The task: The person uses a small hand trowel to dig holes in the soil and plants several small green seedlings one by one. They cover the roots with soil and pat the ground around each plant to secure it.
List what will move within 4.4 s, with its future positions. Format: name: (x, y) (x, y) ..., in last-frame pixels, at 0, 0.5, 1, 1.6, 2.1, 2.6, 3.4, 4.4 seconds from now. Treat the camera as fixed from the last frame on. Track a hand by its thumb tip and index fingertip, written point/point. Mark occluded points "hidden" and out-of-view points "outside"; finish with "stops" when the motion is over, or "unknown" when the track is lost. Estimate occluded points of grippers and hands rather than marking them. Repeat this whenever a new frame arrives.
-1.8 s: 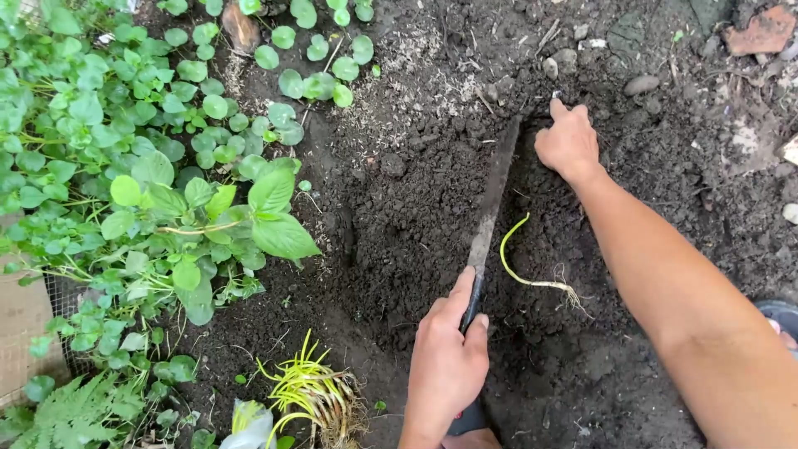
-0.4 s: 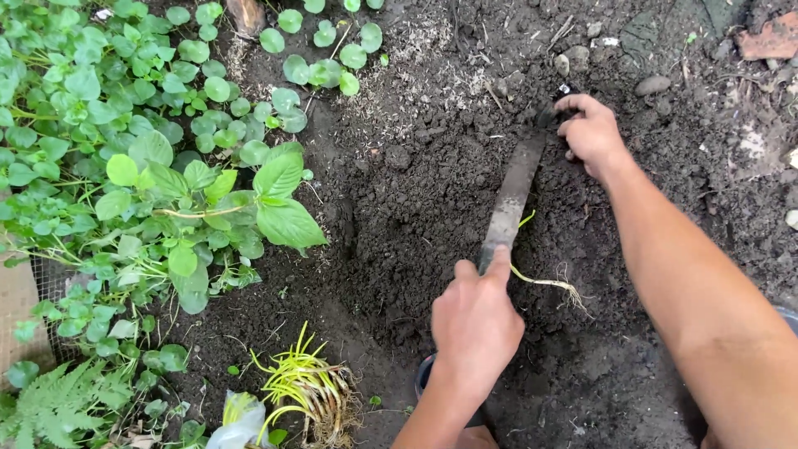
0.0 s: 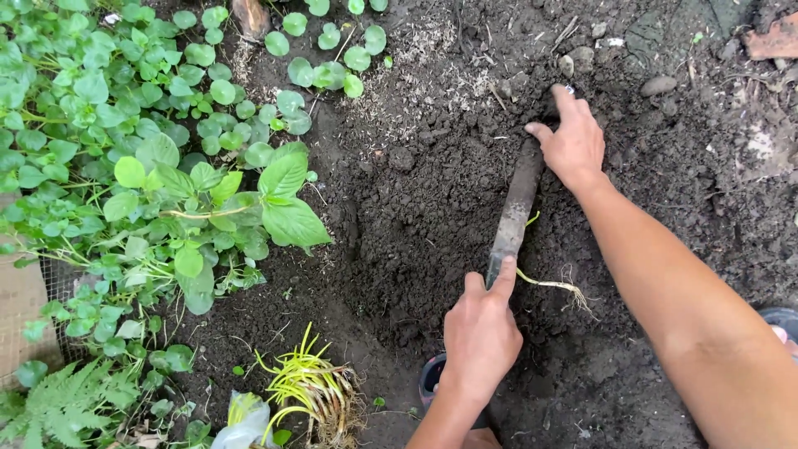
long garden knife with black handle: (511, 228) (502, 235) (494, 255) (498, 249) (504, 242) (523, 234) (543, 256) (530, 250)
dark soil-covered stone: hidden (545, 129) (523, 177) (520, 173) (548, 201) hidden hidden hidden
left hand: (498, 308)/(506, 257) (484, 315)/(474, 279) (486, 315)/(474, 290) (487, 313)/(472, 280) (489, 318)/(478, 295) (497, 318)/(493, 291) (539, 310)/(532, 266) (504, 324)/(521, 271)
right hand: (529, 124)/(556, 86) (553, 125)/(557, 112) (526, 187)/(529, 165) (519, 189)/(528, 163) (558, 189)/(559, 194) (627, 173)/(631, 144) (562, 245)/(529, 232) (527, 244)/(533, 256)

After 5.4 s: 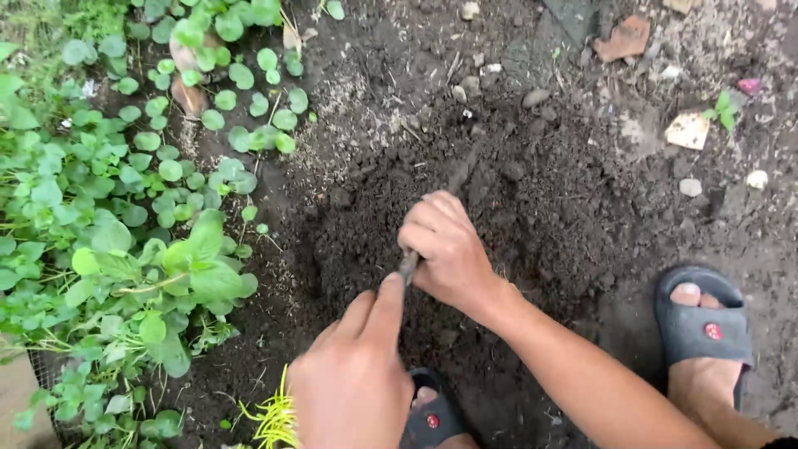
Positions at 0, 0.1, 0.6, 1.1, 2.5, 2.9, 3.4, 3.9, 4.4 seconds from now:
long garden knife with black handle: (415, 252) (433, 251) (438, 261) (523, 248) hidden hidden hidden hidden hidden
left hand: (388, 347)/(391, 276) (413, 306)/(430, 264) (407, 339)/(425, 284) (575, 273)/(573, 255) (494, 115)/(496, 115) (555, 237)/(543, 207) (567, 337)/(554, 266) (514, 201)/(522, 199) (543, 188)/(537, 210)
right hand: (416, 232)/(417, 251) (428, 247)/(436, 252) (414, 238)/(440, 257) (492, 248)/(510, 240) (455, 153)/(462, 148) (472, 189)/(477, 183) (500, 261)/(515, 279) (488, 202)/(502, 210) (496, 206)/(501, 209)

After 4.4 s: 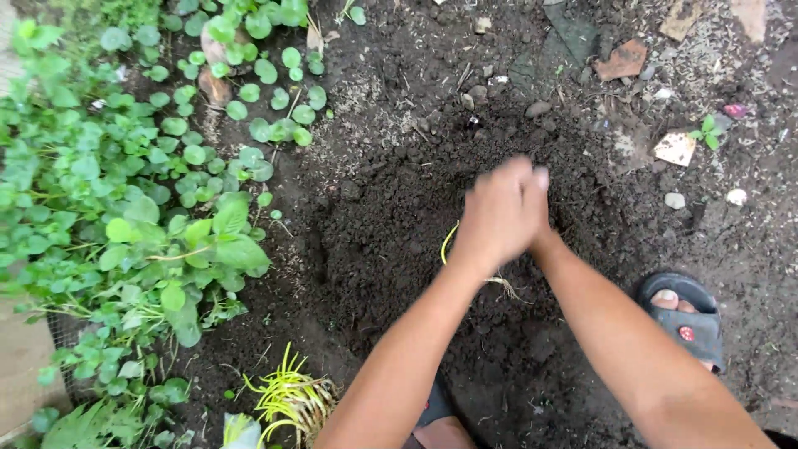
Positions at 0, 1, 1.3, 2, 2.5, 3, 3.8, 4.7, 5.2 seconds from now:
long garden knife with black handle: hidden (535, 251) (528, 262) (529, 250) (532, 251) (532, 249) (530, 235) (530, 250) (529, 234)
left hand: (548, 176)/(541, 197) (541, 254)/(549, 268) (544, 277)/(549, 285) (544, 298)/(549, 292) (548, 306)/(535, 287) (547, 314)/(524, 291) (552, 246)/(535, 251) (554, 305)/(543, 305) (549, 306)/(529, 293)
right hand: (503, 202)/(507, 206) (553, 273)/(520, 238) (516, 262)/(508, 251) (526, 270)/(516, 267) (530, 274)/(521, 271) (533, 289)/(521, 281) (561, 282)/(515, 252) (530, 279)/(528, 279) (526, 278)/(524, 276)

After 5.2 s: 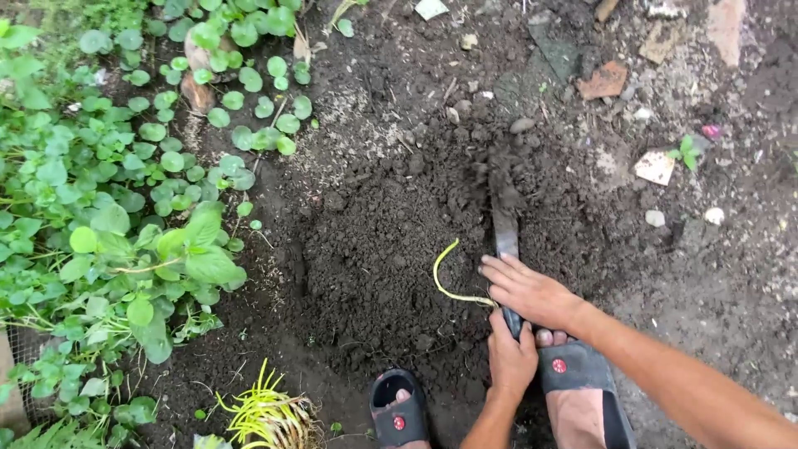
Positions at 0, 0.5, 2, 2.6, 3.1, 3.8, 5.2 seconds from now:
long garden knife with black handle: (506, 252) (413, 245) (410, 266) (413, 251) (414, 249) (425, 246) (442, 272)
left hand: (525, 326)/(506, 312) (418, 317)/(408, 315) (395, 336)/(395, 329) (404, 316)/(408, 308) (401, 320)/(400, 316) (407, 324)/(416, 297) (413, 349)/(426, 290)
right hand: (502, 296)/(501, 294) (499, 203)/(504, 195) (482, 202)/(485, 151) (471, 181)/(488, 151) (487, 203)/(489, 163) (605, 122)/(595, 121) (552, 204)/(549, 190)

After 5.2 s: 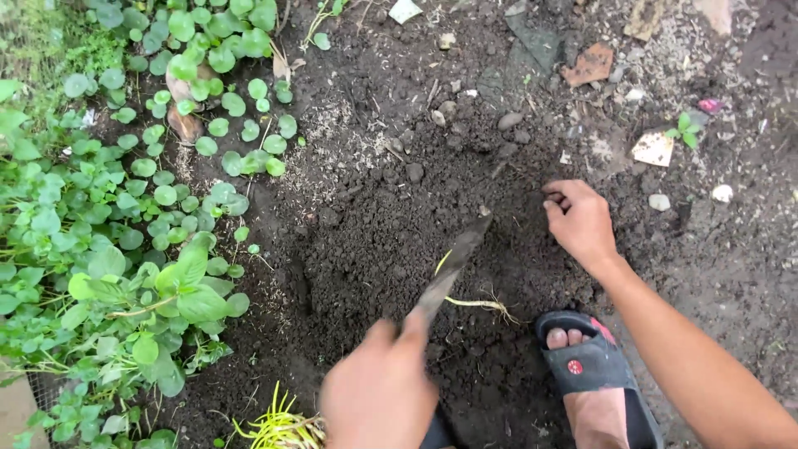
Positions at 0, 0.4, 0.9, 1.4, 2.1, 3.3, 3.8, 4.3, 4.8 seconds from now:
long garden knife with black handle: (436, 289) (479, 266) (473, 280) (447, 286) hidden hidden hidden hidden (416, 248)
single yellow-green seedling with roots: (456, 302) (456, 302) (456, 302) (456, 302) (456, 302) hidden (517, 206) (524, 176) (512, 175)
small brown stone: hidden hidden (491, 202) (516, 53) (455, 23) stops
left hand: (414, 374)/(421, 310) (467, 330)/(468, 279) (464, 342)/(466, 295) (434, 358)/(440, 313) (492, 210)/(478, 201) (470, 127)/(477, 127) (490, 128)/(476, 127) (464, 152)/(465, 161) (398, 305)/(403, 269)
right hand: (547, 203)/(543, 189) (519, 206)/(506, 199) (491, 213)/(484, 202) (537, 157)/(525, 143) (505, 216)/(502, 186) (487, 297)/(477, 295) (515, 224)/(511, 227) (518, 196)/(520, 190) (507, 195)/(508, 189)

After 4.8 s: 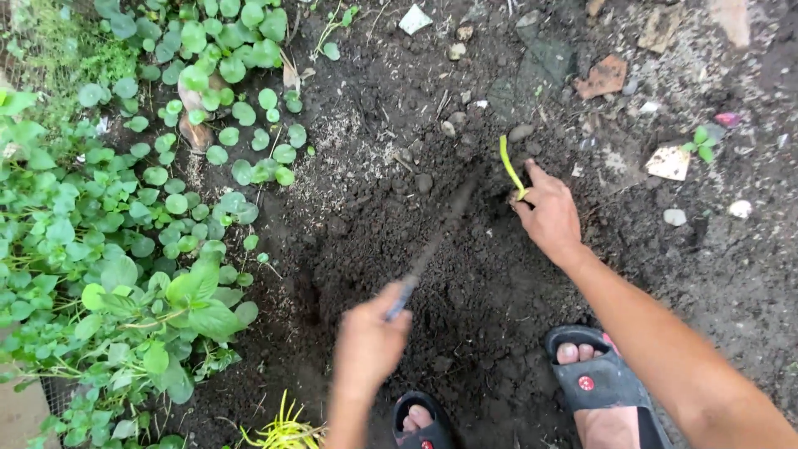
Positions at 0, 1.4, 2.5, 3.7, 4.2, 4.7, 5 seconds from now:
long garden knife with black handle: (421, 259) (466, 289) (464, 292) (467, 305) (466, 303) (461, 300) (453, 310)
left hand: (403, 317)/(408, 281) (446, 363)/(444, 328) (452, 364)/(453, 355) (448, 387)/(439, 347) (445, 374)/(438, 337) (443, 360)/(442, 323) (425, 387)/(428, 343)
right hand: (514, 205)/(514, 199) (515, 231)/(522, 195) (505, 215)/(516, 187) (536, 236)/(524, 199) (517, 224)/(518, 204) (511, 250)/(502, 227) (546, 198)/(547, 195)

